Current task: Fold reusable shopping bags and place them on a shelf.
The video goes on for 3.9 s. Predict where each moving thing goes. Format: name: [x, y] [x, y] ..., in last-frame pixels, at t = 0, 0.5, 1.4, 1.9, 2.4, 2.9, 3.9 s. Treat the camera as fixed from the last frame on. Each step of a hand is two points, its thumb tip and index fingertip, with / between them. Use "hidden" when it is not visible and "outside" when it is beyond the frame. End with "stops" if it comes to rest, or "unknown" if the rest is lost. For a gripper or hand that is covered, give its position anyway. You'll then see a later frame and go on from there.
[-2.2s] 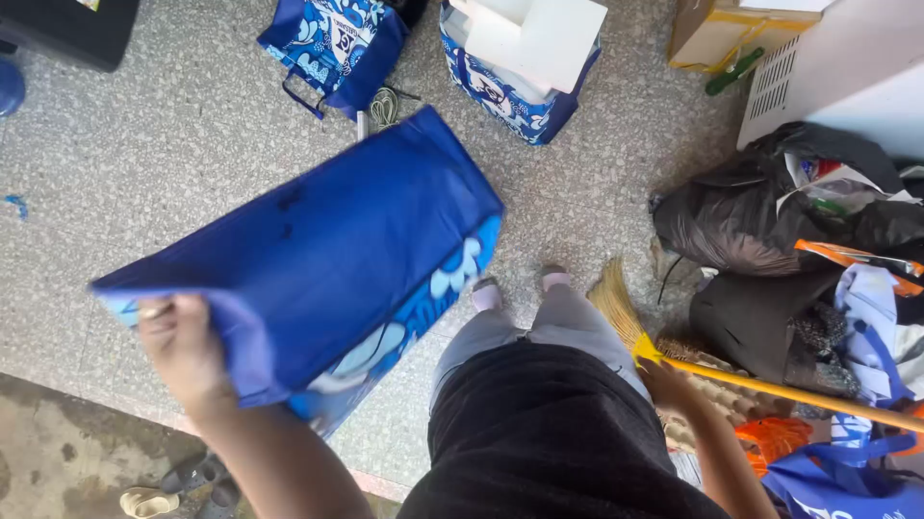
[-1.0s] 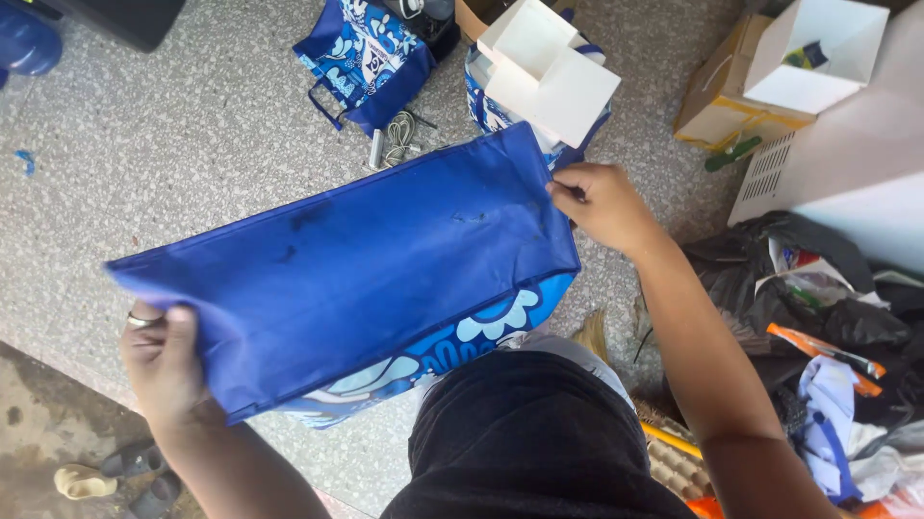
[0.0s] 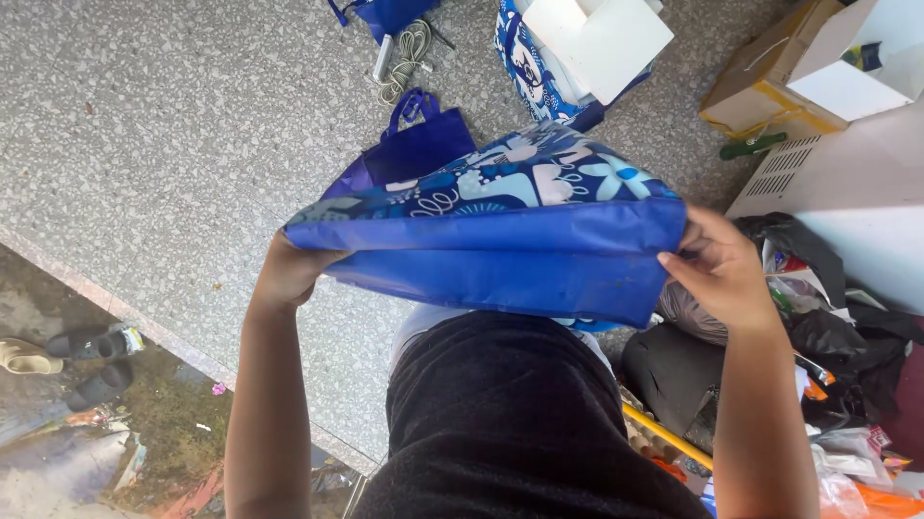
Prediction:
blue patterned Gaisano shopping bag: [491, 231] [475, 232] [508, 196] [513, 221] [552, 179] [599, 168] [574, 231]
left hand: [352, 249]/[347, 216] [364, 249]/[363, 222] [394, 205]/[417, 193] [450, 220]/[461, 181] [533, 213]/[533, 140] [533, 183]/[520, 142] [496, 272]/[477, 207]
right hand: [665, 260]/[678, 205] [616, 219]/[619, 174] [599, 248]/[620, 225] [579, 240]/[591, 246] [611, 217]/[595, 204] [601, 210]/[621, 187] [701, 223]/[675, 215]

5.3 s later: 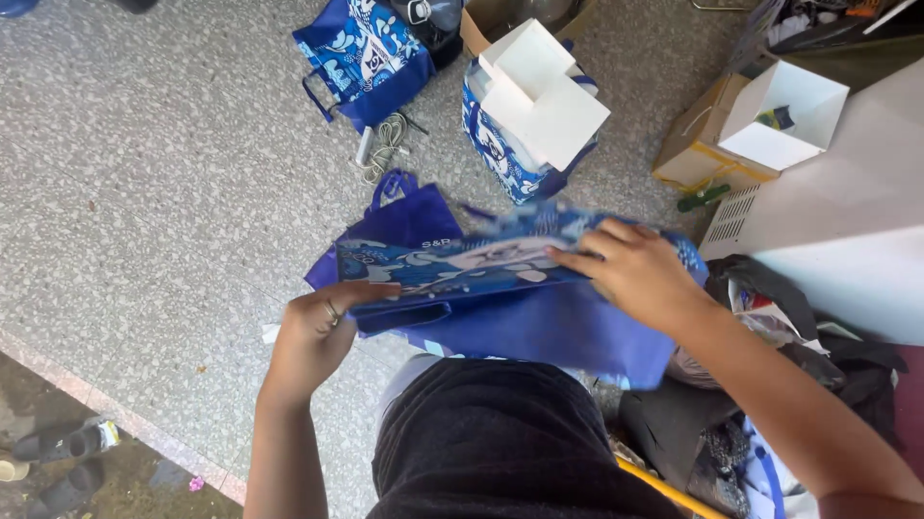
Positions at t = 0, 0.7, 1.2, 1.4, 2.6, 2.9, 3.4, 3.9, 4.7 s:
blue patterned Gaisano shopping bag: [513, 296] [500, 299] [487, 298] [463, 296] [437, 302] [457, 321] [477, 311] [523, 276] [416, 295]
left hand: [351, 320]/[388, 290] [428, 361]/[428, 320] [381, 353]/[400, 324] [358, 363]/[357, 343] [245, 401]/[249, 377] [297, 481]/[321, 444] [515, 344]/[505, 260] [463, 272]/[468, 269] [394, 463]/[429, 385]
right hand: [589, 281]/[542, 249] [514, 361]/[501, 348] [527, 294]/[506, 268] [572, 278]/[539, 256] [565, 322]/[565, 309] [567, 335]/[566, 323] [525, 320]/[531, 304] [589, 281]/[587, 262] [473, 342]/[439, 291]

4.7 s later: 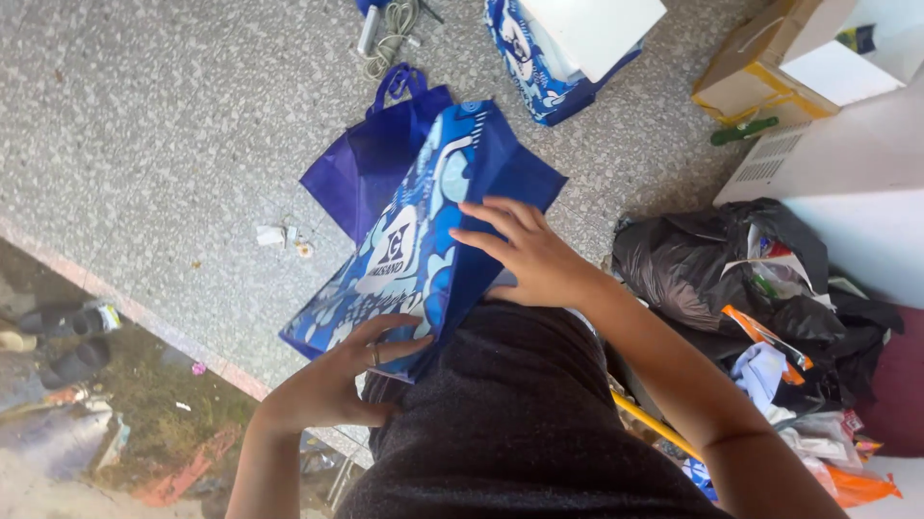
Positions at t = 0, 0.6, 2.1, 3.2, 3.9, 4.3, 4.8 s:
blue patterned Gaisano shopping bag: [426, 245] [444, 263] [697, 239] [529, 288] [545, 287] [382, 263] [417, 314]
left hand: [390, 415]/[431, 342] [407, 334]/[408, 288] [441, 266]/[436, 206] [402, 336]/[403, 304] [50, 385]/[52, 336] outside [439, 56]/[470, 120]
right hand: [482, 301]/[451, 244] [509, 254]/[490, 240] [895, 197]/[923, 183] [685, 392]/[679, 371] outside outside/[563, 407] [530, 387]/[469, 394]

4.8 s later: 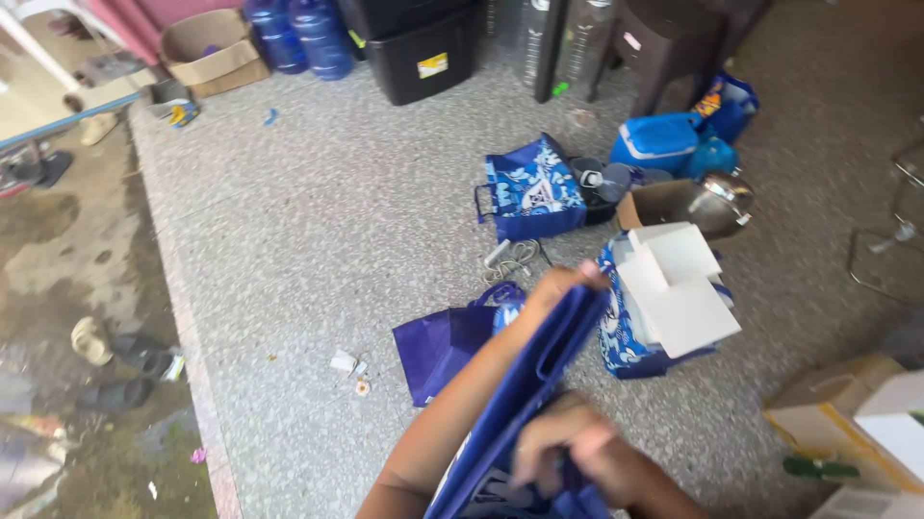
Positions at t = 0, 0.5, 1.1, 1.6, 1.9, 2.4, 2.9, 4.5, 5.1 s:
blue patterned Gaisano shopping bag: [520, 404] [517, 385] [472, 357] [506, 380] [515, 364] [533, 413] [532, 391] [399, 330] [375, 252]
left hand: [589, 267]/[588, 308] [558, 256]/[572, 273] [486, 252]/[482, 261] [488, 398]/[477, 345] [479, 394]/[489, 346] [499, 423]/[507, 410] [446, 354]/[436, 341] [396, 274]/[400, 270] [365, 215]/[359, 245]
right hand: [616, 440]/[538, 480] [627, 247]/[581, 265] [567, 218]/[530, 226] [538, 353]/[541, 333] [591, 340]/[567, 335] [574, 411]/[562, 401] [618, 379]/[617, 356] [396, 423]/[390, 410] [415, 239]/[411, 242]

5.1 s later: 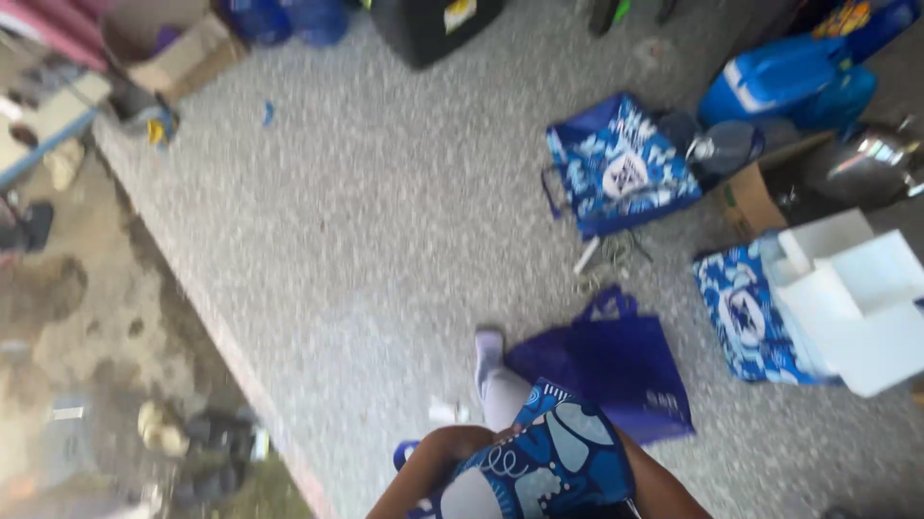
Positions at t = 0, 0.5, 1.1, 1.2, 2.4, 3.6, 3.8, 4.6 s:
blue patterned Gaisano shopping bag: [534, 461] [464, 143] outside outside outside outside outside outside
left hand: [518, 425]/[507, 456] [472, 204]/[459, 229] outside outside outside outside outside outside
right hand: [576, 411]/[561, 405] [456, 67]/[451, 50] [496, 42]/[510, 39] [510, 48]/[529, 54] outside outside outside outside

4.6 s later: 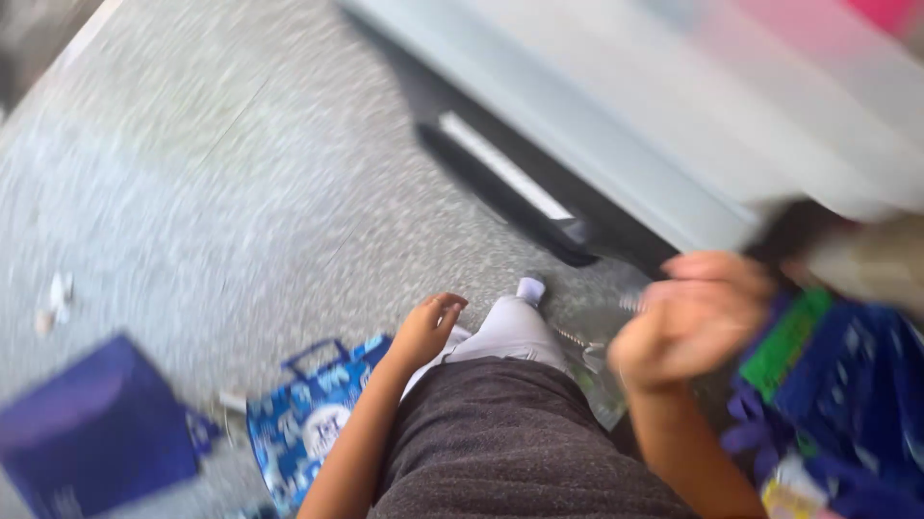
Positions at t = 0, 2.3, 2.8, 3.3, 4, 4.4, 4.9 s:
purple S&R shopping bag: [94, 430] [94, 430] outside outside outside outside outside
right hand: [665, 286]/[694, 284] outside outside outside outside outside outside

